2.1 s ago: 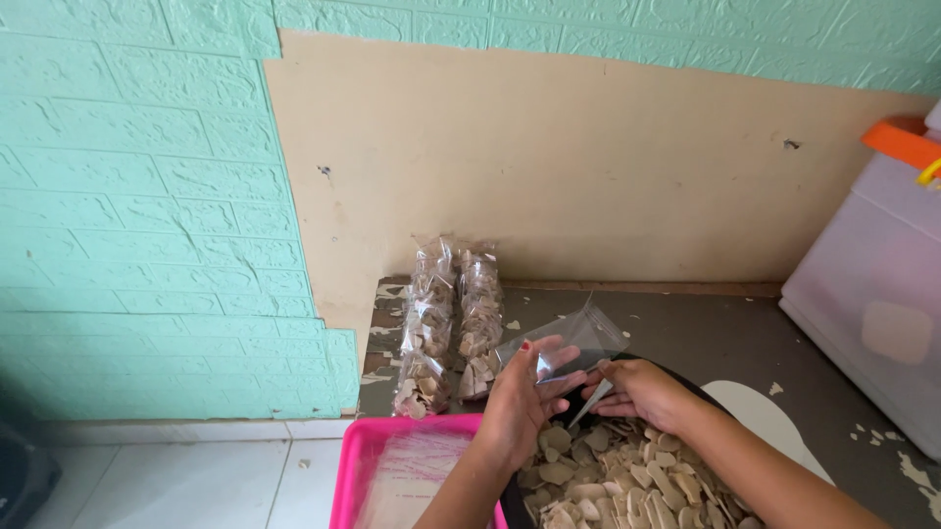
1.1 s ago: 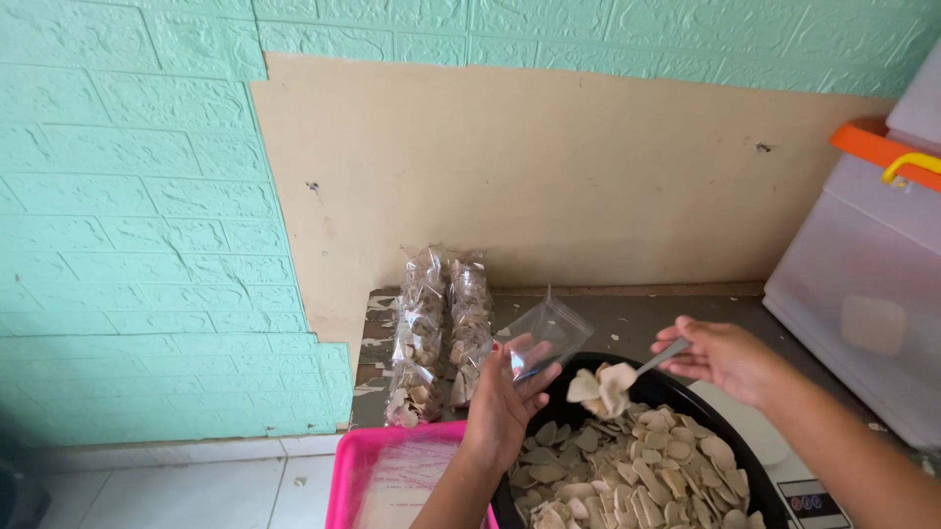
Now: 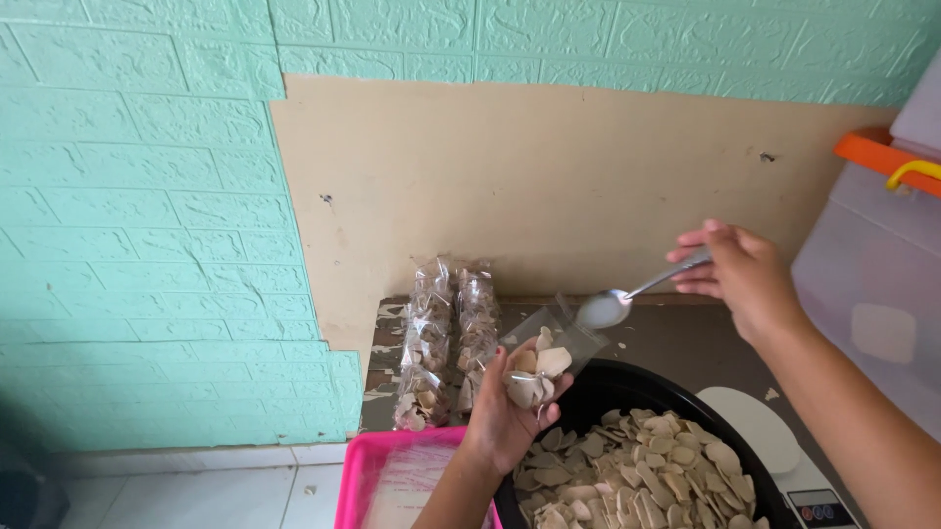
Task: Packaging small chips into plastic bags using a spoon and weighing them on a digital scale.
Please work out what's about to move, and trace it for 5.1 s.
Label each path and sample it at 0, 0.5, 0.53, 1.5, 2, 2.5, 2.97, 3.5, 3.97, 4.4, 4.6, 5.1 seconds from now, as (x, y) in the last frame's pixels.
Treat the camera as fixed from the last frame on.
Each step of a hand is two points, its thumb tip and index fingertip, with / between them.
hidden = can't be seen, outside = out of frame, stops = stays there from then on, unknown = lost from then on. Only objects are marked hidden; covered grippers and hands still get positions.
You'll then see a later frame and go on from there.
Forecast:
metal spoon: (644, 287) (600, 386) (596, 393) (584, 405) (587, 400) (623, 387) (641, 290) (650, 251) (606, 375) (585, 406) stops
clear plastic bag for chips: (547, 354) (545, 356) (545, 356) (549, 356) (544, 353) (539, 353) (545, 361) (509, 352) (534, 358) (541, 357) (542, 357) (535, 352)
left hand: (500, 347)/(538, 340) (513, 355)/(535, 336) (513, 354)/(534, 336) (515, 354)/(537, 338) (509, 351)/(533, 337) (504, 354)/(527, 337) (512, 351)/(538, 339) (483, 350)/(521, 335) (527, 363)/(534, 349) (513, 357)/(532, 342) (511, 356)/(534, 342) (501, 354)/(526, 341)
right hand: (709, 223)/(681, 243) (613, 362)/(598, 363) (606, 374)/(591, 372) (608, 356)/(593, 377) (620, 354)/(602, 372) (663, 339)/(644, 356) (693, 234)/(672, 254) (721, 201)/(691, 218) (623, 341)/(609, 343) (599, 359)/(587, 377) (606, 356)/(592, 377) (610, 359)/(594, 376)

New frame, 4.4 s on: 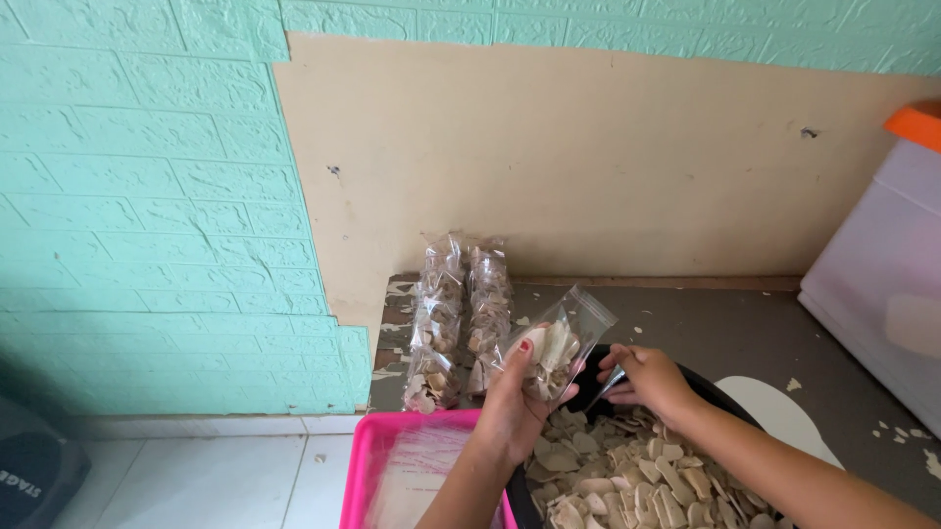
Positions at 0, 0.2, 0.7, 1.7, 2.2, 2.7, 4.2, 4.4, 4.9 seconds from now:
metal spoon: (600, 394) (599, 393) (596, 393) (641, 277) (616, 246) (654, 289) (616, 385) (603, 388) (600, 386)
clear plastic bag for chips: (557, 344) (559, 344) (551, 339) (549, 346) (536, 341) (526, 336) (536, 339) stops
left hand: (528, 343)/(548, 328) (527, 343)/(550, 328) (516, 340)/(542, 327) (512, 338)/(546, 324) (496, 333)/(539, 321) (519, 345)/(533, 327) (527, 347)/(537, 340) stops
right hand: (617, 346)/(603, 364) (624, 343)/(608, 364) (629, 346)/(611, 363) (694, 222)/(671, 242) (672, 180)/(645, 198) (714, 236)/(687, 251) (630, 344)/(616, 356) (623, 344)/(607, 360) (641, 333)/(624, 351)

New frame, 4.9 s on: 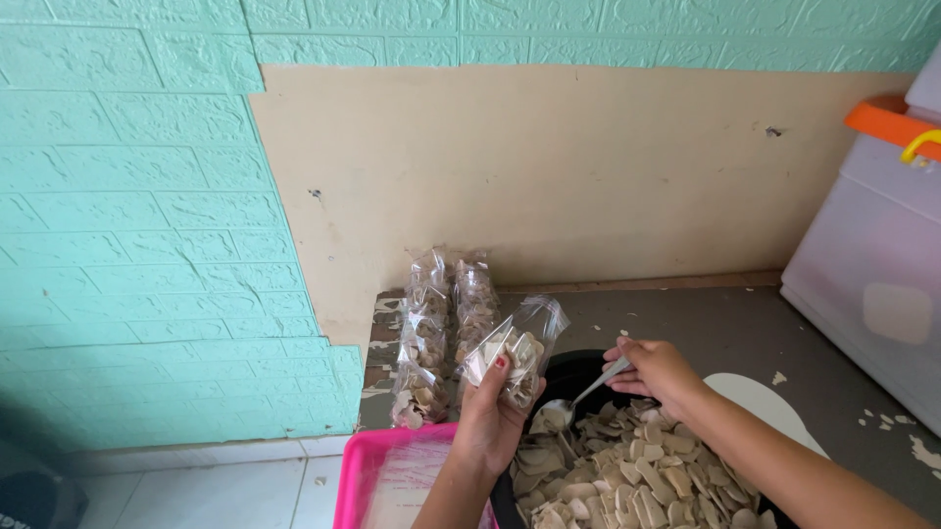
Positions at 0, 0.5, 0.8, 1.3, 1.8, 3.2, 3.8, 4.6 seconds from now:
metal spoon: (585, 392) (639, 301) (604, 273) hidden hidden hidden hidden hidden
clear plastic bag for chips: (515, 351) (516, 351) (516, 350) (515, 362) (570, 379) (778, 417) (784, 423) (810, 409)
left hand: (507, 359)/(513, 350) (504, 359)/(516, 354) (499, 356)/(519, 343) (480, 353)/(516, 343) (521, 361)/(554, 352) (510, 373)/(525, 373) (507, 377)/(520, 378) (523, 376)/(539, 370)
right hand: (622, 338)/(607, 356) (690, 247)/(669, 265) (657, 199)/(637, 218) (591, 319)/(569, 300) (627, 368)/(626, 378) (807, 448)/(810, 443) outside/(928, 514) (864, 416)/(843, 421)

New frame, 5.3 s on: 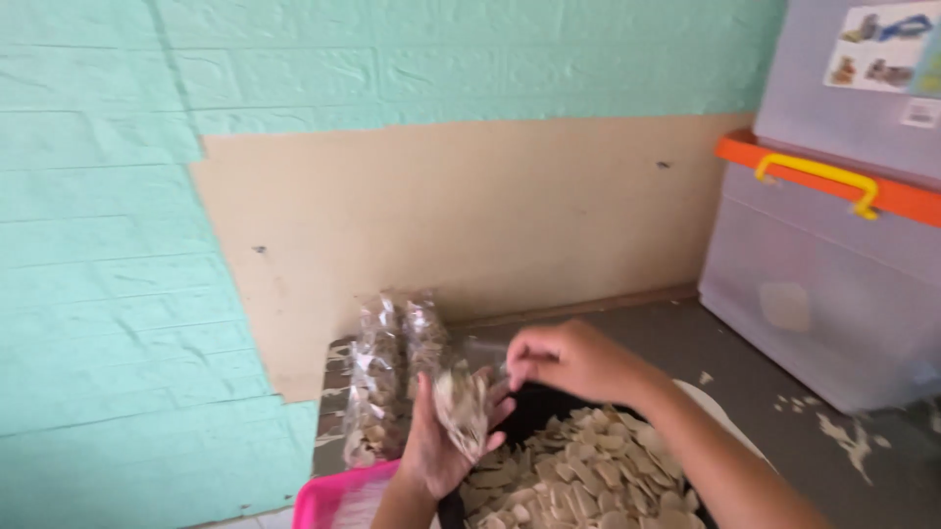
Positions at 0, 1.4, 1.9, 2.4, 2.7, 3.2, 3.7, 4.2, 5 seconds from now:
metal spoon: hidden (533, 371) (520, 351) (527, 352) (526, 360) (533, 353) (552, 334) hidden hidden
clear plastic bag for chips: (469, 400) (480, 409) (463, 399) (463, 398) (467, 403) (468, 405) (466, 403) (460, 402) (746, 392)
left hand: (426, 375)/(497, 372) (471, 397)/(467, 386) (451, 392)/(460, 386) (451, 393)/(457, 386) (451, 390)/(463, 379) (445, 389)/(464, 384) (439, 391)/(458, 376) (437, 385)/(462, 375) (457, 388)/(474, 386)
right hand: (514, 366)/(514, 372) (596, 290)/(576, 294) (556, 305)/(538, 337) (575, 297)/(559, 338) (560, 300)/(552, 342) (571, 296)/(563, 330) (614, 315)/(580, 335) (486, 411)/(475, 402) (760, 384)/(764, 391)

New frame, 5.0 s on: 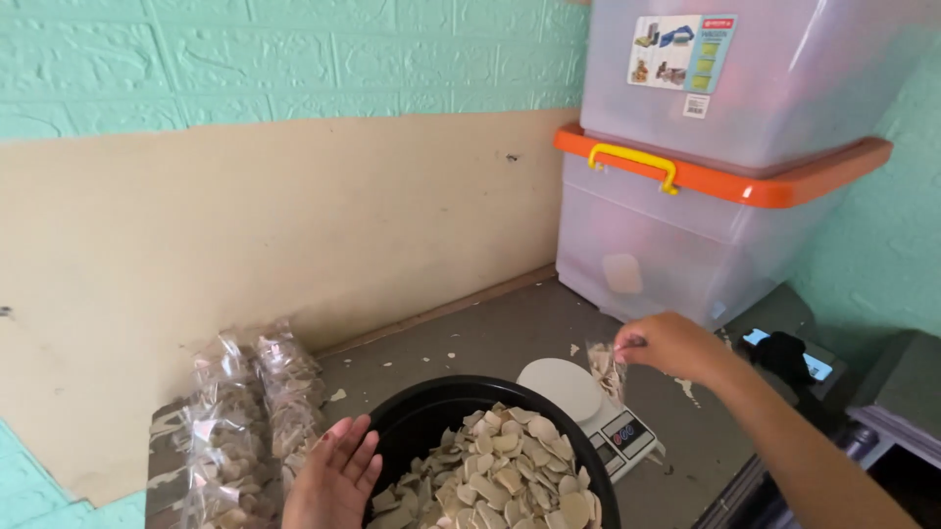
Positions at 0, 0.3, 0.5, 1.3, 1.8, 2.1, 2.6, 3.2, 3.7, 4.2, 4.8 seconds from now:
clear plastic bag for chips: (606, 364) (570, 362) (567, 373) (582, 384) (582, 384) (582, 384) (595, 368) (384, 423) (294, 451) (316, 452) (310, 457)
left hand: (326, 434)/(347, 424) (323, 437)/(342, 424) (321, 434)/(335, 427) (313, 440)/(327, 432) (315, 441)/(332, 431) (316, 446)/(335, 431) (332, 437)/(344, 424) (362, 500)/(352, 393) (294, 490)/(265, 462) (311, 482)/(305, 468) (338, 489)/(304, 490)
right hand: (615, 355)/(619, 360) (581, 361)/(578, 363) (585, 378)/(578, 375) (672, 393)/(667, 381) (648, 400)/(642, 384) (619, 410)/(612, 395) (607, 351)/(609, 353) (426, 371)/(409, 378) (434, 433)/(402, 393) (510, 461)/(472, 415) (516, 476)/(478, 443)

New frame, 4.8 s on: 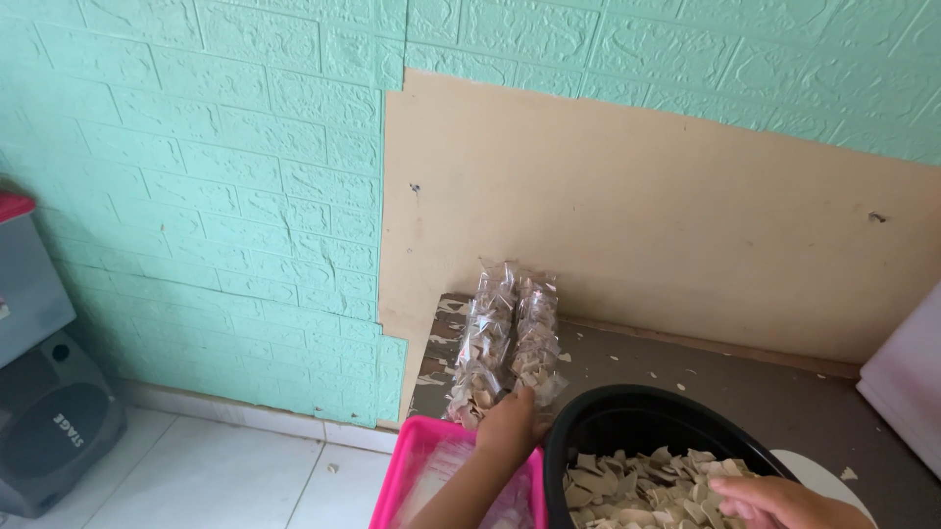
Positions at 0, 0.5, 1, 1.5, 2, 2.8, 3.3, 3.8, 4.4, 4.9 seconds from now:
metal spoon: hidden hidden hidden hidden hidden (777, 347) (738, 330) (715, 353) (719, 382) (710, 393)
empty clear plastic bag: hidden hidden hidden hidden (486, 492) (641, 410) (644, 429) (656, 424) stops
left hand: (554, 427)/(528, 410) (531, 415)/(539, 352) (464, 460)/(461, 432) (477, 506)/(471, 486) (472, 479)/(473, 460) (638, 397)/(629, 387) (638, 406)/(626, 405) (638, 424)/(642, 400) (634, 441)/(636, 419) (635, 423)/(642, 417)
right hand: outside/(715, 479) outside/(709, 482) (765, 513)/(729, 467) (798, 514)/(770, 482) (834, 508)/(802, 483) (919, 311)/(891, 300) (816, 325)/(788, 331) (818, 326)/(789, 330) (797, 326)/(771, 334) (761, 328)/(730, 338)

